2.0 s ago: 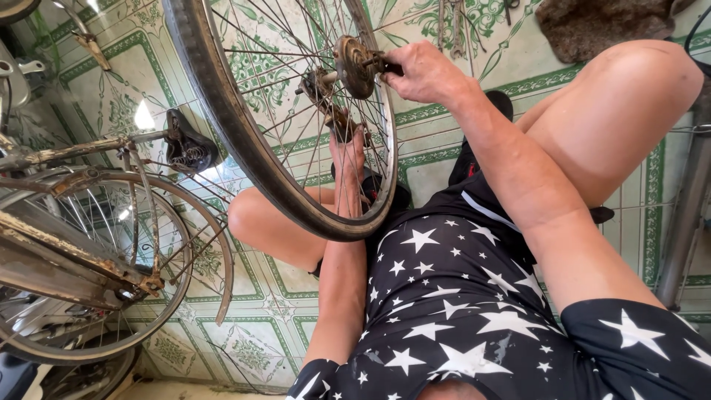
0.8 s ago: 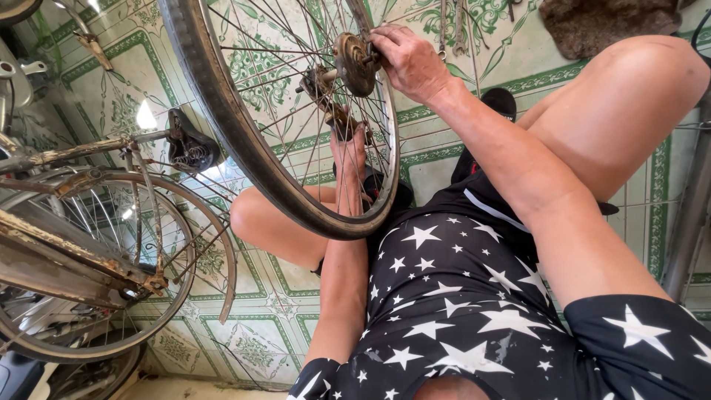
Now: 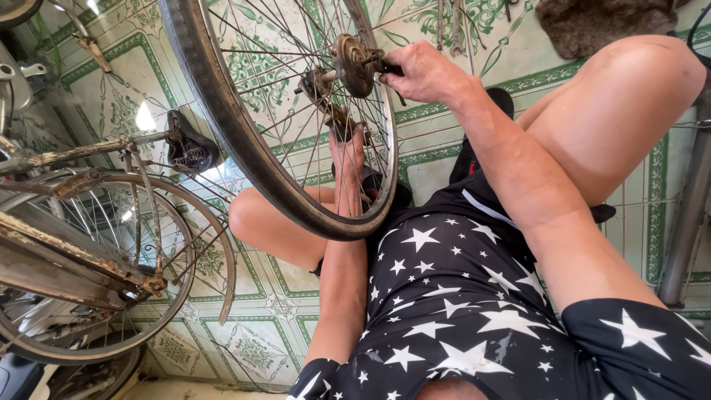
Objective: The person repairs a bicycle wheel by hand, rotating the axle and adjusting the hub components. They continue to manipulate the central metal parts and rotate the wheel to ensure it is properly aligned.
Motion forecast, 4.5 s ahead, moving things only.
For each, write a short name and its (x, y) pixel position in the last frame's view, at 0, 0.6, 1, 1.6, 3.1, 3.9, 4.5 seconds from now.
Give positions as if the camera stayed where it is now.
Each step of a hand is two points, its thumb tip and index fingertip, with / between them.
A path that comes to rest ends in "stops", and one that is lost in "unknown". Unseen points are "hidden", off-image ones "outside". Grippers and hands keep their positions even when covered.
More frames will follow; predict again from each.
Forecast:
small dark wrench: (390, 70) (387, 65) (378, 56) (397, 65) (377, 54) (394, 67) (391, 63)
right hand: (389, 78)/(383, 65) (387, 75)/(377, 60) (386, 62)/(373, 37) (392, 63)/(392, 55) (380, 60)/(374, 38) (389, 75)/(387, 62) (388, 72)/(384, 60)

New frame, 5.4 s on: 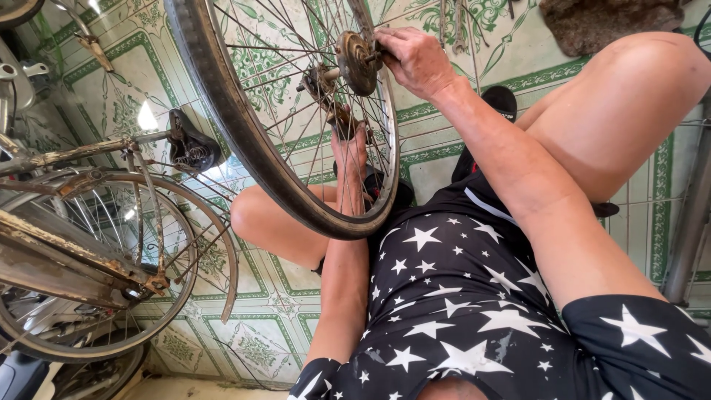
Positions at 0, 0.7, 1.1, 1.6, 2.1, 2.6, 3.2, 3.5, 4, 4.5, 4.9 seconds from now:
small dark wrench: (380, 50) (394, 63) (391, 61) (379, 52) (392, 49) (395, 68) (393, 69) (392, 66) (381, 52) (401, 65) (394, 65)
right hand: (386, 56)/(379, 36) (391, 71)/(385, 56) (391, 71)/(386, 56) (389, 51)/(374, 34) (391, 55)/(392, 47) (392, 75)/(392, 63) (386, 77)/(387, 64) (389, 73)/(384, 61) (391, 58)/(379, 39) (402, 69)/(397, 57) (392, 73)/(387, 60)

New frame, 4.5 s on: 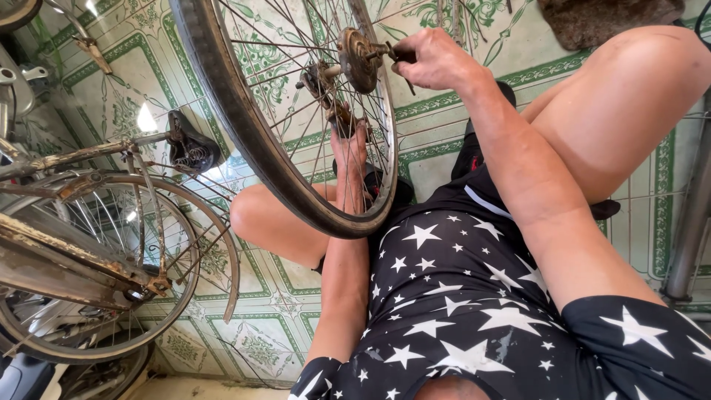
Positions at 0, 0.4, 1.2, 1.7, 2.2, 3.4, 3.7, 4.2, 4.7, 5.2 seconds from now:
small dark wrench: (400, 61) (393, 61) (379, 49) (399, 44) (396, 66) (382, 49) (392, 47) (400, 72) (395, 67) (384, 54)
right hand: (401, 65)/(396, 53) (392, 69)/(386, 56) (393, 51)/(377, 33) (401, 49)/(401, 44) (393, 73)/(389, 58) (393, 53)/(380, 33) (395, 54)/(393, 44) (393, 74)/(393, 69) (389, 73)/(386, 61) (386, 57)/(379, 42)

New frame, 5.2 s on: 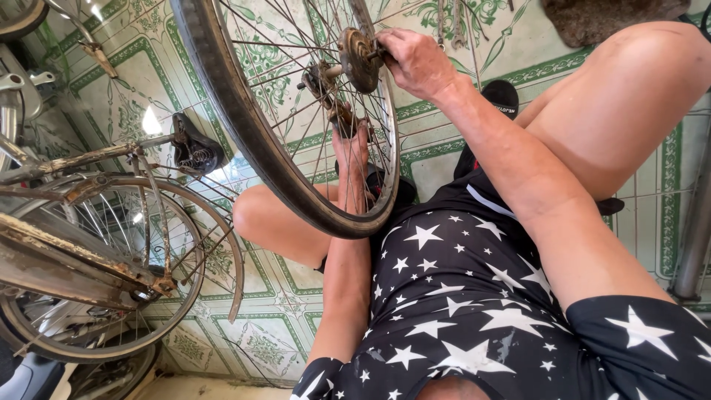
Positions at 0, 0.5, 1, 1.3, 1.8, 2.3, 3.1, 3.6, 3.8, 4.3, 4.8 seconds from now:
small dark wrench: (382, 50) (383, 46) (396, 62) (393, 63) (380, 47) (386, 44) (395, 60) (394, 60) (394, 60) (380, 48) (392, 43)
right hand: (384, 53)/(377, 37) (385, 51)/(382, 37) (394, 68)/(391, 57) (390, 69)/(384, 53) (389, 51)/(376, 30) (391, 45)/(385, 31) (393, 67)/(386, 50) (389, 68)/(388, 53) (391, 69)/(388, 52) (387, 51)/(377, 33) (388, 46)/(385, 32)

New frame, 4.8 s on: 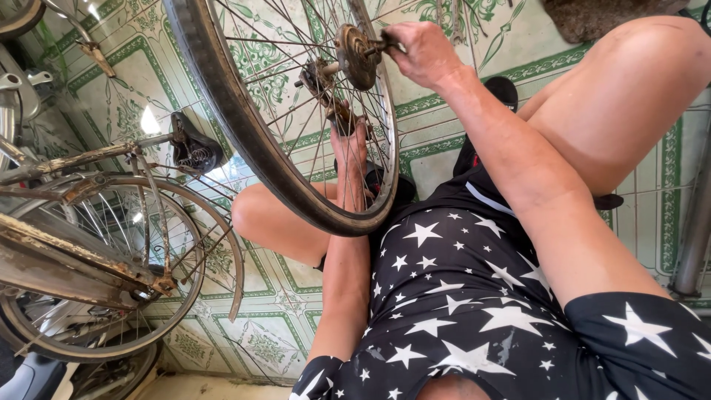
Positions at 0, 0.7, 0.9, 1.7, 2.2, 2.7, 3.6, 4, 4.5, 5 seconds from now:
small dark wrench: (391, 42) (393, 57) (393, 57) (380, 46) (401, 56) (396, 59) (384, 46) (384, 44) (406, 69) (399, 67)
right hand: (387, 45)/(384, 31) (390, 66)/(386, 53) (388, 66)/(384, 49) (390, 49)/(378, 31) (399, 62)/(397, 47) (393, 68)/(388, 50) (393, 52)/(383, 36) (390, 50)/(383, 33) (396, 66)/(397, 56) (393, 70)/(394, 61)

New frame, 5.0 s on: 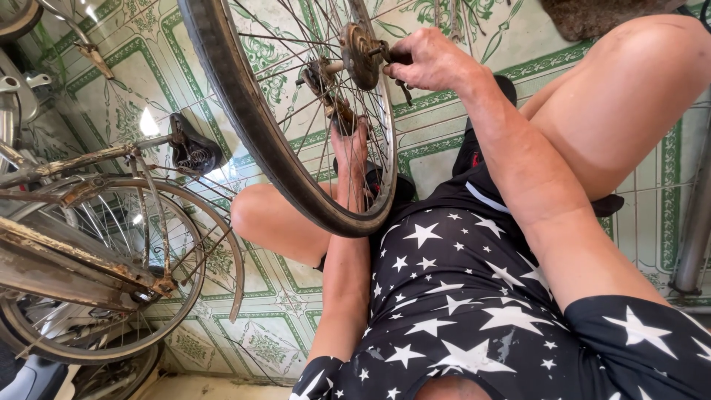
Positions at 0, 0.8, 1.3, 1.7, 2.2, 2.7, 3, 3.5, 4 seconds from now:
small dark wrench: (398, 67) (384, 44) (384, 43) (402, 51) (394, 56) (380, 45) (383, 40) (398, 59) (395, 57)
right hand: (391, 70)/(392, 60) (389, 53)/(384, 36) (389, 47)/(381, 29) (400, 59)/(397, 47) (391, 63)/(383, 50) (384, 44)/(377, 27) (388, 43)/(383, 25) (395, 66)/(391, 54) (395, 66)/(388, 50)

